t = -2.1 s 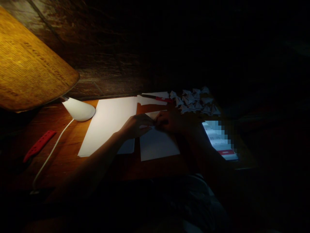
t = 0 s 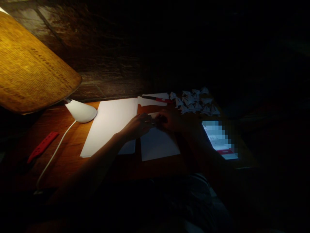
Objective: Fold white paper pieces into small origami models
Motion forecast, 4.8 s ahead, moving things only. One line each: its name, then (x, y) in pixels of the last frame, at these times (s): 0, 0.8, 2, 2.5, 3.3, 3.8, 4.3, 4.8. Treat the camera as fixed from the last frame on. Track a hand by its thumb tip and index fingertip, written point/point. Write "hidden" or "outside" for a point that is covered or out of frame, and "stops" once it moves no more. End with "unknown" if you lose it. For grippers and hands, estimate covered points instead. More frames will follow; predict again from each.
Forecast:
small folded white paper piece: (154, 124) (155, 122) (153, 122) (152, 121) (150, 119) stops
left hand: (150, 127)/(156, 127) (149, 127)/(155, 127) (147, 128)/(151, 121) (151, 122)/(150, 122) (150, 118)/(146, 121) stops
right hand: (157, 124)/(156, 121) (155, 123)/(154, 118) (157, 124)/(155, 122) (153, 122)/(154, 121) (152, 122)/(155, 121) (151, 121)/(154, 120) (153, 119)/(153, 120) (154, 119)/(154, 120)

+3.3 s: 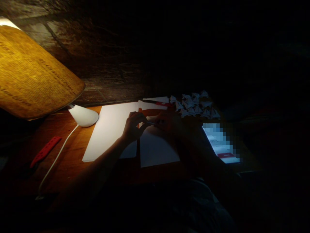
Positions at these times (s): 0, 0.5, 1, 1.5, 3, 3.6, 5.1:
right hand: (152, 126)/(156, 125) (152, 125)/(154, 124) (154, 123)/(154, 124) (154, 122)/(155, 124) (153, 121)/(156, 120) (153, 124)/(154, 124) (156, 116)/(158, 119)

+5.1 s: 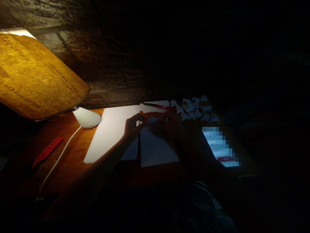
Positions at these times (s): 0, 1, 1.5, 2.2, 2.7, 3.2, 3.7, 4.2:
left hand: (150, 121)/(146, 124) (151, 123)/(150, 118) (149, 123)/(149, 124) (152, 124)/(148, 122) (153, 126)/(151, 125) (153, 129)/(148, 129) (153, 129)/(145, 130) (152, 130)/(150, 124)
right hand: (157, 119)/(159, 122) (159, 116)/(158, 118) (158, 119)/(157, 121) (154, 122)/(158, 124) (155, 125)/(154, 122) (158, 127)/(159, 126) (155, 127)/(161, 127) (156, 125)/(162, 128)

